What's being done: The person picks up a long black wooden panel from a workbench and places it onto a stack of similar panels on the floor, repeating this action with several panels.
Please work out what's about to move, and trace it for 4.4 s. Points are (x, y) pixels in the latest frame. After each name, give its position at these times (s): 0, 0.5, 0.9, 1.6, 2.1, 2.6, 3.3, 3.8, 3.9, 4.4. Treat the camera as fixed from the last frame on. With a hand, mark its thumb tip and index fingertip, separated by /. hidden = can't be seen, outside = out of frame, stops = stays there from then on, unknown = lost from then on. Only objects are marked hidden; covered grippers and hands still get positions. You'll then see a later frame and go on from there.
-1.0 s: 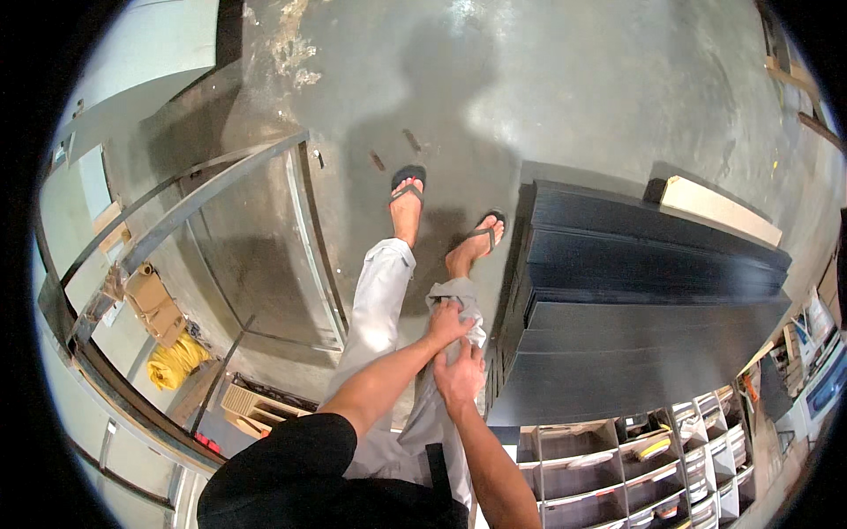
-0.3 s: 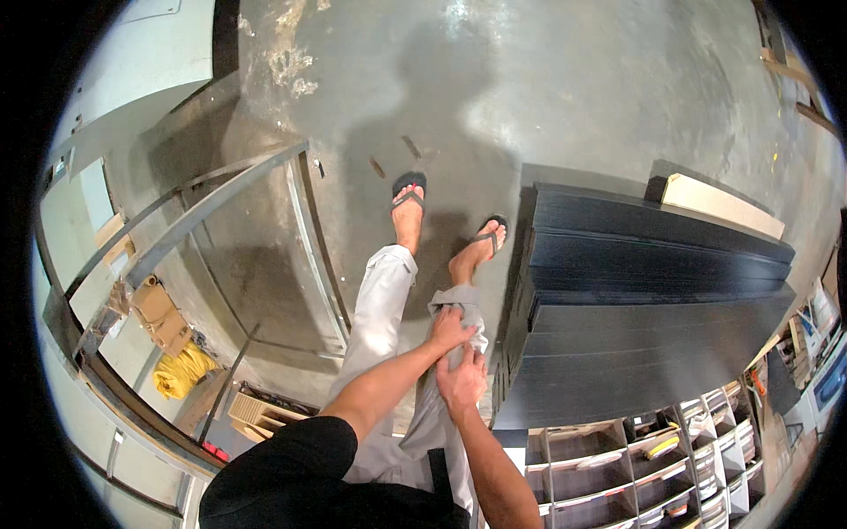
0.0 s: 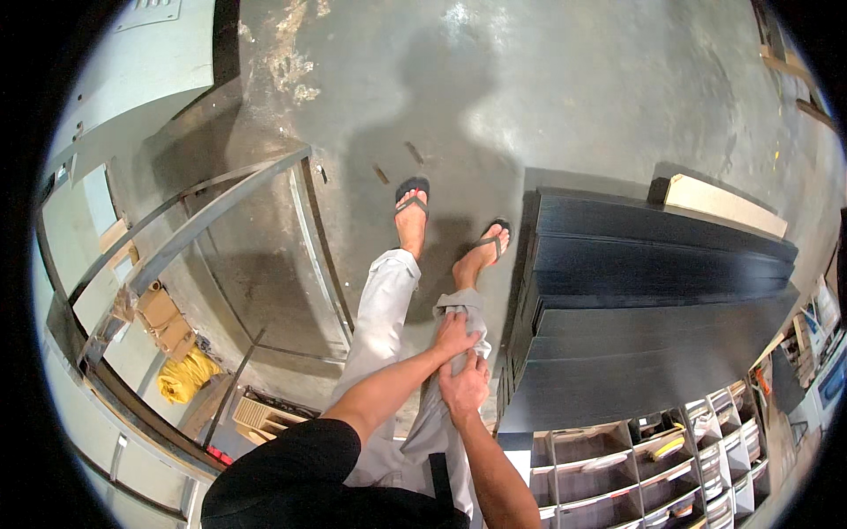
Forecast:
left hand: (478, 334)/(464, 320) (476, 335)/(463, 323) (415, 315)/(407, 285) (340, 299)/(335, 290) (293, 351)/(297, 333) (341, 371)/(332, 324) unknown
right hand: (449, 365)/(474, 350) (448, 364)/(474, 348) (452, 366)/(477, 348) (489, 352)/(493, 341) (611, 299)/(604, 296) (242, 514)/(226, 471) outside outside outside outside

